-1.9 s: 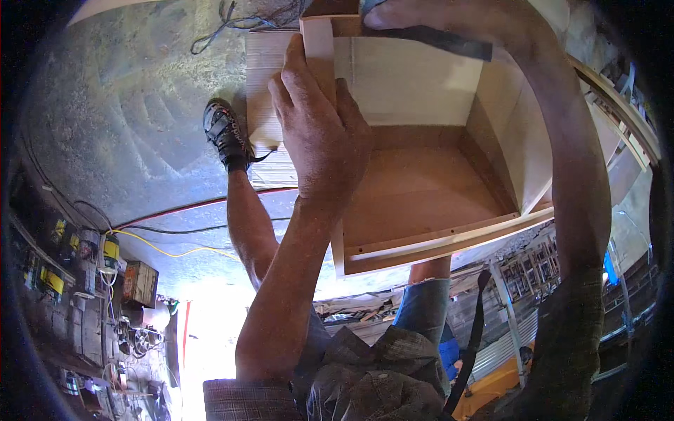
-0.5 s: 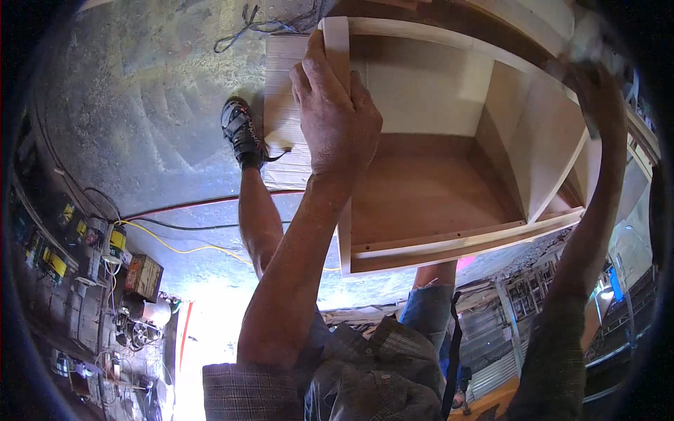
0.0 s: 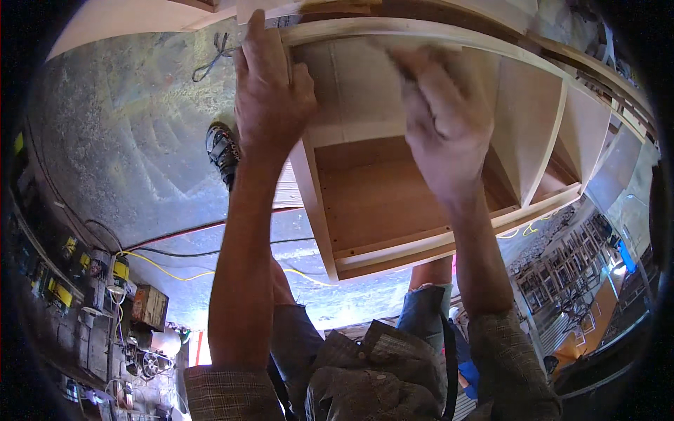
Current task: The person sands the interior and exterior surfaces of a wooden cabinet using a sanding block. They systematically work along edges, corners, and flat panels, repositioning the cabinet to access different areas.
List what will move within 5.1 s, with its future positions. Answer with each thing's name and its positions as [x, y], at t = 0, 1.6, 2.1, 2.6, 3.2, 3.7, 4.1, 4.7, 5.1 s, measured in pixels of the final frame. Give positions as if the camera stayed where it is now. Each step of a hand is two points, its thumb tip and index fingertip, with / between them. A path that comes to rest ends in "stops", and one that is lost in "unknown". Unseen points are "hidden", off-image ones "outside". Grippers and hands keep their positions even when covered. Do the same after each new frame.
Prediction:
blue-grey sanding block: [421, 61] [346, 56] [323, 55] [316, 56] [371, 55] [434, 44] [473, 53] [498, 59] [532, 65]
wooden cabinet with divider: [442, 147] [418, 131] [412, 123] [414, 125] [437, 148] [463, 147] [477, 153] [473, 148] [474, 148]
left hand: [300, 61]/[262, 13] [277, 52]/[268, 38] [268, 56]/[267, 39] [278, 53]/[269, 34] [270, 56]/[257, 37] [300, 72]/[312, 25] [310, 70]/[312, 22] [306, 75]/[301, 21] [309, 79]/[301, 24]
right hand: [396, 77]/[388, 50] [352, 67]/[311, 31] [343, 75]/[297, 30] [332, 62]/[297, 21] [372, 52]/[358, 27] [466, 58]/[460, 33] [477, 72]/[466, 44] [491, 83]/[495, 56] [525, 73]/[532, 50]

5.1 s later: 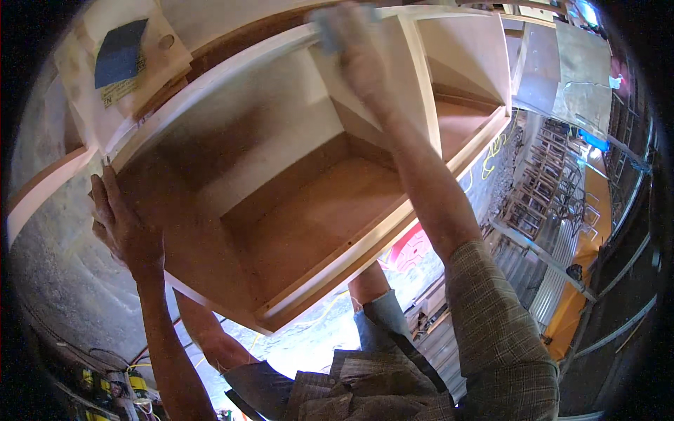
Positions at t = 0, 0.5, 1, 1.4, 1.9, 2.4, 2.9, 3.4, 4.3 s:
blue-grey sanding block: [342, 27] [382, 28] [377, 31] [394, 27] [362, 39] [359, 33] [432, 182] [420, 261] [480, 180]
wooden cabinet with divider: [332, 153] [332, 148] [331, 147] [336, 143] [330, 145] [333, 148] [334, 162] [353, 167] [301, 145]
left hand: [142, 198]/[106, 169] [135, 205]/[107, 170] [143, 196]/[105, 171] [132, 201]/[110, 168] [132, 206]/[108, 173] [139, 196]/[109, 170] [150, 173]/[119, 142] [373, 137]/[368, 121] [293, 262]/[282, 261]
right hand: [342, 41]/[329, 12] [379, 43]/[368, 15] [382, 49]/[366, 15] [388, 45]/[378, 14] [362, 55]/[348, 22] [333, 49]/[335, 23] [439, 179]/[426, 171] [429, 264]/[425, 258] [492, 181]/[486, 169]

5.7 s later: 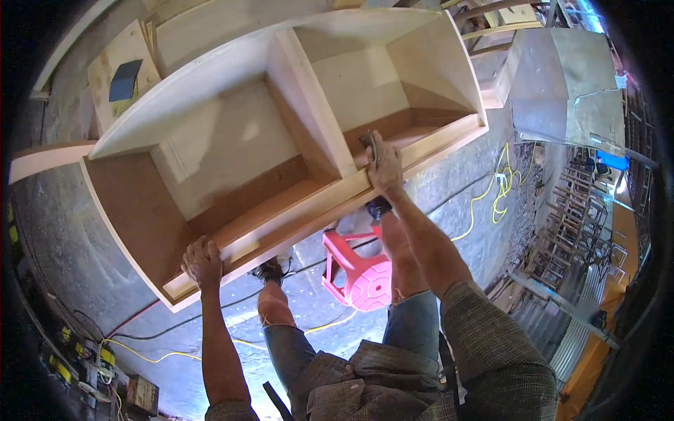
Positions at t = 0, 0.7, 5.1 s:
wooden cabinet with divider: [300, 137] [328, 115] [392, 126]
left hand: [212, 241]/[205, 237] [301, 103]/[282, 77] [341, 171]/[319, 171]
right hand: [369, 152]/[378, 132] [367, 166]/[366, 143] [467, 80]/[461, 78]

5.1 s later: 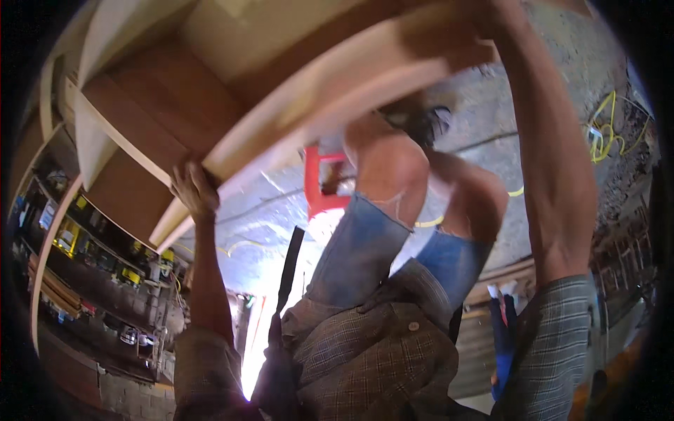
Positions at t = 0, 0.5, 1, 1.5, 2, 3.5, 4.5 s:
wooden cabinet with divider: [211, 105] [198, 56] [170, 78] [190, 72] [185, 62] [188, 60] [179, 68]
left hand: [193, 170]/[191, 161] [193, 180]/[195, 168] [232, 92]/[224, 64] [115, 112]/[88, 124] [116, 111]/[90, 118] [117, 116]/[91, 119] [118, 110]/[88, 115]

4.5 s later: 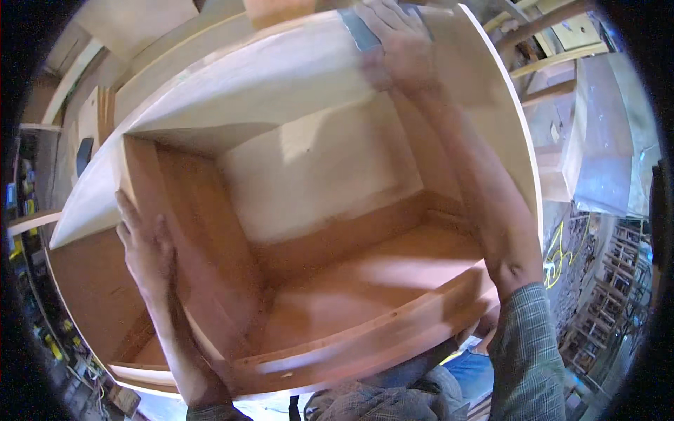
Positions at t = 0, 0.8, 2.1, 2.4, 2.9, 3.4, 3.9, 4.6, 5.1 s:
blue-grey sanding block: [374, 26] [277, 50] [412, 18] [405, 18] [405, 23] [407, 18] [403, 20] [411, 29] [405, 20]
wooden cabinet with divider: [253, 221] [223, 238] [264, 214] [267, 216] [270, 216] [266, 219] [267, 216] stops
right hand: [350, 30]/[345, 22] [264, 61]/[254, 39] [390, 36]/[379, 7] [408, 36]/[402, 4] [419, 33]/[417, 4] [425, 22]/[422, 12] [428, 26]/[428, 11] [430, 33]/[426, 9] [432, 28]/[433, 5]

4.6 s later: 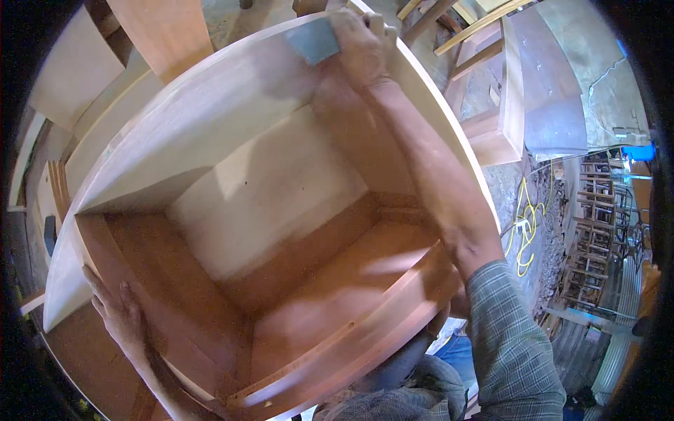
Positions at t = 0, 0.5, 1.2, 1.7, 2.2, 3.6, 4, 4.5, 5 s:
blue-grey sanding block: [316, 40] [307, 33] [314, 25] [302, 29] [286, 38] [303, 23] [304, 19] [293, 31] [296, 30]
right hand: [336, 38]/[327, 16] [334, 34]/[332, 11] [334, 29]/[330, 17] [331, 33]/[329, 17] [322, 35]/[319, 24] [323, 23]/[327, 18] [323, 27]/[326, 13] [319, 21]/[326, 6] [323, 26]/[320, 17]

